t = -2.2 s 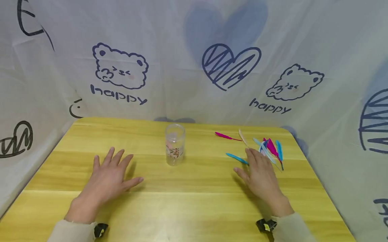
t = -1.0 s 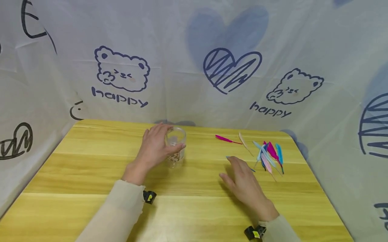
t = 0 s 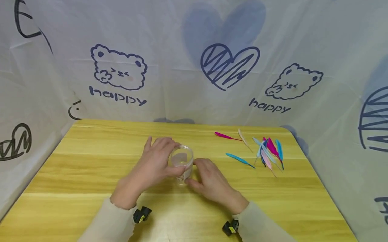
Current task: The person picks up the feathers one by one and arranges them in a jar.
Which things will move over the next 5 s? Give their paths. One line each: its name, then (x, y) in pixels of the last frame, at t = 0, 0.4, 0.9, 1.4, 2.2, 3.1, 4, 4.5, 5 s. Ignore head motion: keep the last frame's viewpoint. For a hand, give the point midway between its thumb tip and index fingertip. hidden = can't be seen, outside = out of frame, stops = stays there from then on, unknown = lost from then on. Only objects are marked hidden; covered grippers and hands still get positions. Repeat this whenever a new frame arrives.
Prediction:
turquoise feather: (240, 159) (240, 159) (240, 159) (240, 159) (240, 159) (238, 158) (228, 147) (203, 132) (180, 128)
right hand: (188, 169) (185, 172) (185, 171) (214, 162) (244, 161) (243, 163) (238, 154) (215, 140) (187, 138)

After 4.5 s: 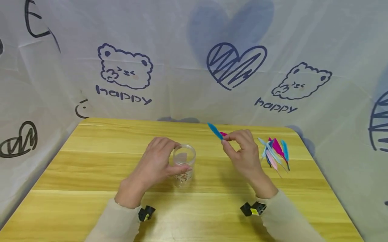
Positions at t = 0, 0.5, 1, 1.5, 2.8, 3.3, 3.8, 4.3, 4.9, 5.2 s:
turquoise feather: (216, 132) (189, 128) (181, 137) (186, 139) hidden hidden hidden hidden hidden hidden
right hand: (221, 140) (192, 138) (186, 145) (189, 147) (205, 139) (243, 129) (251, 140) (250, 144) stops

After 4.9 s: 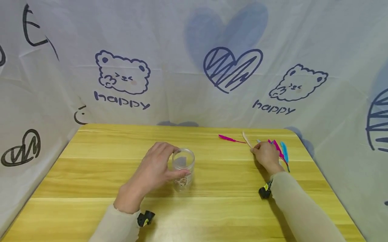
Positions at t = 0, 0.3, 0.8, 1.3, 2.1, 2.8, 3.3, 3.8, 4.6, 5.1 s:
cream feather: (247, 141) (244, 142) (242, 140) (239, 133) (213, 127) (184, 134) (188, 136) (189, 141) (186, 138) hidden
right hand: (248, 148) (248, 149) (247, 147) (243, 143) (217, 140) (188, 146) (190, 151) stops

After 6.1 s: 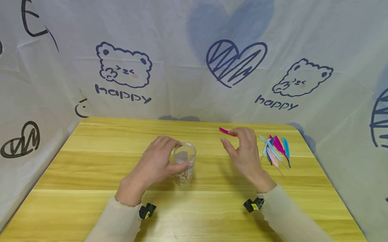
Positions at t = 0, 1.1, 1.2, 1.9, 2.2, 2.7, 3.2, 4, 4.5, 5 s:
pale blue feather: (270, 146) (270, 146) (270, 146) (271, 146) (271, 146) (268, 145) (267, 145) (260, 137) (253, 129) (237, 124)
turquoise feather: (286, 147) (286, 147) (286, 147) (286, 147) (290, 148) (299, 152) (293, 152) stops
magenta feather: (278, 145) (278, 145) (278, 145) (278, 145) (281, 146) (287, 145) stops
right hand: (223, 136) (278, 150) (278, 153) (276, 159) (276, 160) (272, 157) (268, 152) (257, 145) (248, 138) (233, 134)

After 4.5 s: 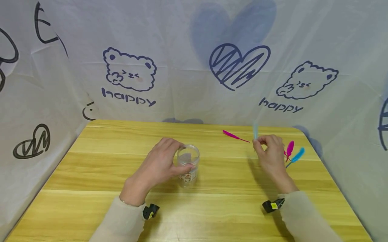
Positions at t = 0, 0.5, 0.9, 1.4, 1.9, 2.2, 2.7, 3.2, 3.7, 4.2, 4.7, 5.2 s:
pale blue feather: (255, 132) (240, 127) (214, 128) (192, 133) (193, 138) (197, 141) (195, 141) stops
right hand: (251, 141) (236, 136) (214, 138) (195, 143) (195, 147) (197, 149) (196, 149) (196, 149) (196, 149) (196, 149) (196, 150) (194, 152)

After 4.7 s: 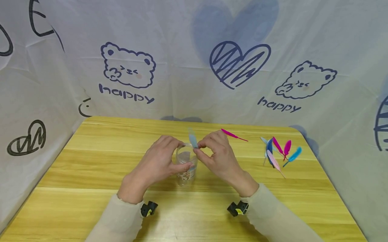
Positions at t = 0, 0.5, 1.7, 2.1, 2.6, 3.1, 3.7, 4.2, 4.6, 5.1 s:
pale pink feather: (273, 160) (273, 160) (273, 160) (273, 160) (273, 160) (273, 160) (275, 159) (263, 153) (264, 153) (262, 149)
dark blue feather: (270, 148) (270, 148) (270, 148) (270, 148) (270, 148) (270, 148) (270, 148) (269, 156) stops
right hand: (195, 148) (193, 151) (210, 144) (239, 145) (273, 155) (277, 163) (273, 167) (265, 161) (264, 159) (262, 157)

